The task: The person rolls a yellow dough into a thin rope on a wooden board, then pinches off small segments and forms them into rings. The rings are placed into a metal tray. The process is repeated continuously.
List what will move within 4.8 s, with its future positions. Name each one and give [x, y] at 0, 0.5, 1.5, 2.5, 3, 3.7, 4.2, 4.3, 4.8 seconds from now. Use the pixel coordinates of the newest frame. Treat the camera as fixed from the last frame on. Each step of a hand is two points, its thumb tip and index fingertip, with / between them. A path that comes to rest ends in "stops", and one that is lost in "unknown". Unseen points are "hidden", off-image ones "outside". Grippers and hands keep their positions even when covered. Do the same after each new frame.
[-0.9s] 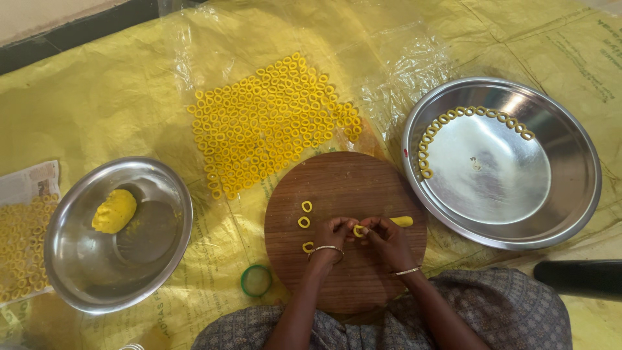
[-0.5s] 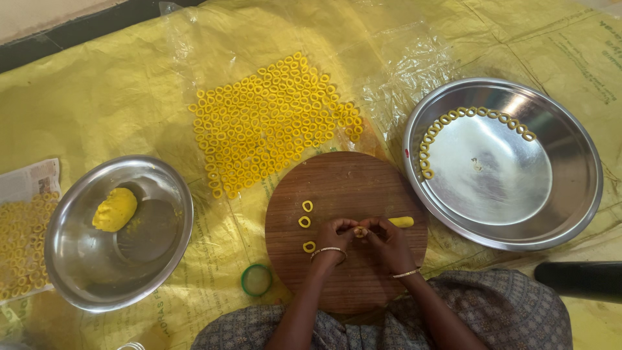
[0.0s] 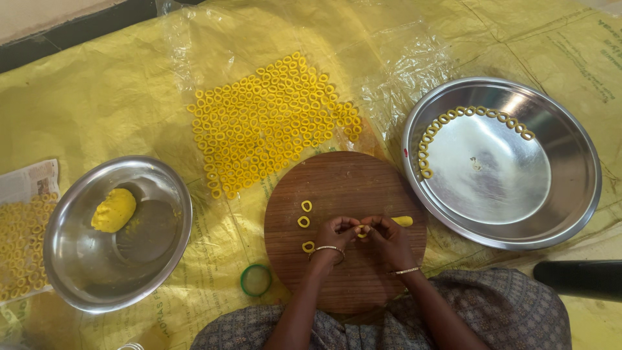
yellow dough ring: [362, 231] [361, 234] [363, 230] [398, 195] [450, 182] [349, 245] stops
left hand: [359, 228]/[358, 223] [358, 231]/[357, 224] [359, 227]/[358, 220] [366, 222]/[353, 200] [361, 228]/[356, 215] [303, 220]/[302, 213] [295, 230]/[296, 226] [303, 232]/[301, 227] [305, 230]/[304, 225]
right hand: [366, 228]/[363, 224] [366, 229]/[363, 225] [370, 225]/[364, 220] [404, 201]/[407, 194] [455, 183]/[457, 180] [358, 246]/[356, 241] [359, 242]/[354, 233] [357, 241]/[354, 233] [353, 241]/[352, 233]

